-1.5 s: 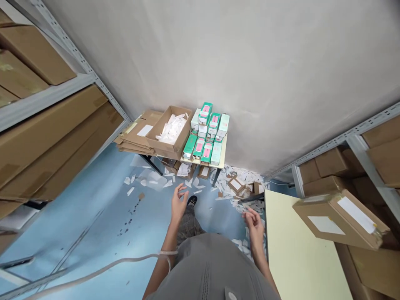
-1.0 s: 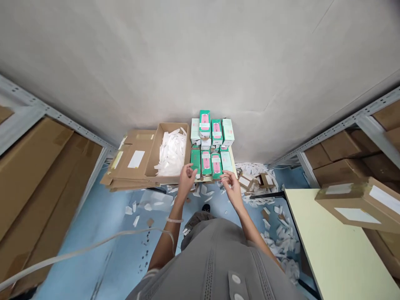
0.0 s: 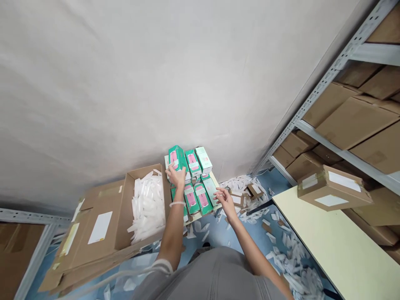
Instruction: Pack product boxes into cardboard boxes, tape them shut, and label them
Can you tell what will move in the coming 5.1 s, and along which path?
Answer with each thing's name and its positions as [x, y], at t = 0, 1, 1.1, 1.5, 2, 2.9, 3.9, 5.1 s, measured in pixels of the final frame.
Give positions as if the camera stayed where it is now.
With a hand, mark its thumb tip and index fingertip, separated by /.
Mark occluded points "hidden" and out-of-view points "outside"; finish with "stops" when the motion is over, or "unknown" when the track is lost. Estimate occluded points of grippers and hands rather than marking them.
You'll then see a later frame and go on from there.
green product box with pink bottle picture: [177, 158] [378, 264] [381, 262] [379, 249] [357, 245] [366, 256] [364, 251] [357, 247]
left hand: [183, 168]/[175, 165] [364, 270]/[347, 246] [368, 261]/[354, 245] [377, 244]/[375, 236] [364, 250]/[374, 243] [376, 249]/[369, 245] [373, 248]/[367, 250] [352, 247]/[362, 243]
right hand: [217, 194]/[217, 190] outside outside [373, 245]/[393, 256] [347, 246]/[360, 246] [356, 255]/[368, 250] [352, 256]/[368, 252] [357, 248]/[366, 247]

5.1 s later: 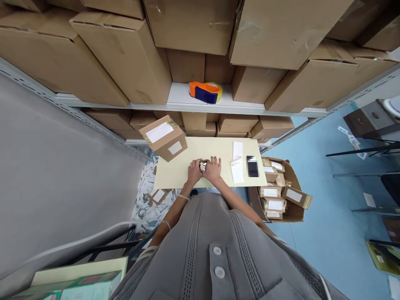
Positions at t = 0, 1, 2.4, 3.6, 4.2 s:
green product box with pink bottle picture: [203, 167] [202, 166] [188, 185] stops
pale green bottle: [203, 167] [211, 152] [209, 141] [215, 141] [221, 150]
left hand: [201, 171]/[203, 162] [207, 170]/[199, 159] [191, 147]/[194, 147] [203, 154]/[203, 153] [197, 149]/[209, 160]
right hand: [202, 171]/[204, 162] [221, 147]/[225, 143] [230, 141]/[224, 137] [227, 141]/[229, 141] [240, 144]/[238, 144]

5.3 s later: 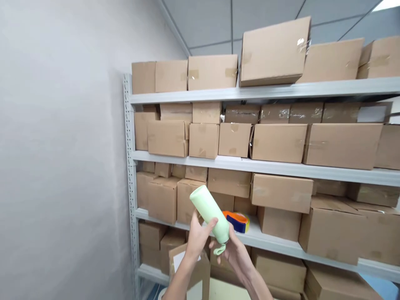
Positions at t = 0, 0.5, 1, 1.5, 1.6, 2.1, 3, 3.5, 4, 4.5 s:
pale green bottle: [210, 215] [215, 195] [216, 195] [241, 212] [241, 215] [229, 240] outside outside outside outside
left hand: [215, 216]/[205, 204] [213, 197]/[220, 186] [225, 197]/[215, 189] [234, 222]/[237, 207] [238, 237]/[241, 220] [242, 274]/[223, 242] outside outside outside outside
right hand: [228, 224]/[217, 222] [220, 203]/[208, 213] [241, 215]/[232, 204] [248, 229]/[236, 237] [245, 233]/[234, 242] [239, 256]/[222, 271] outside outside outside outside

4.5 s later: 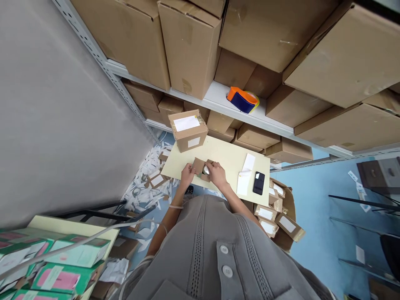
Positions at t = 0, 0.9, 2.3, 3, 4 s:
green product box with pink bottle picture: [204, 171] [204, 169] [228, 157] stops
left hand: [196, 168]/[193, 169] [196, 168]/[191, 169] [231, 158]/[230, 148] [229, 160]/[232, 152] [229, 160]/[235, 154]
right hand: [211, 175]/[206, 164] [209, 167]/[206, 164] [224, 161]/[223, 156] [226, 161]/[228, 157] [225, 163]/[228, 157]

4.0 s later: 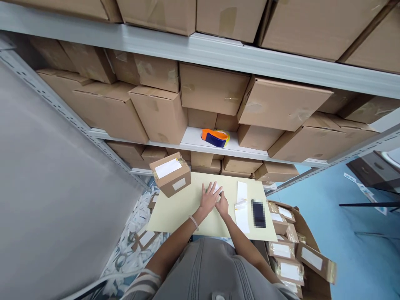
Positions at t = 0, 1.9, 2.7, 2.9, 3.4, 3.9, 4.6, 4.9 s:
green product box with pink bottle picture: [216, 194] [217, 194] [217, 194] [217, 194] [217, 194] [217, 194] [213, 193] [199, 188]
taped cardboard box with white labels: [171, 174] [170, 175] [257, 226] [288, 237] [315, 230] stops
left hand: [218, 196]/[223, 188] [150, 192]/[140, 181] [327, 284]/[307, 263] unknown
right hand: [216, 199]/[219, 192] [189, 167]/[188, 162] outside/[378, 279] outside outside [307, 233]/[302, 223] [217, 192]/[216, 190] [201, 187]/[201, 185]

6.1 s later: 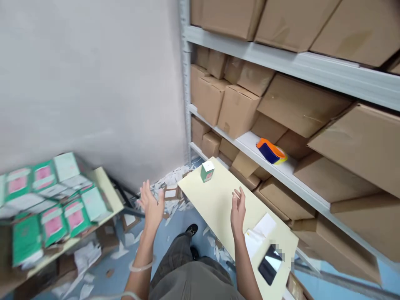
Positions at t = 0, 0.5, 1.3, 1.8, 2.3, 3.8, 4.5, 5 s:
left hand: [161, 190]/[148, 182] outside unknown
right hand: [236, 197]/[240, 189] [190, 227]/[192, 209] outside unknown

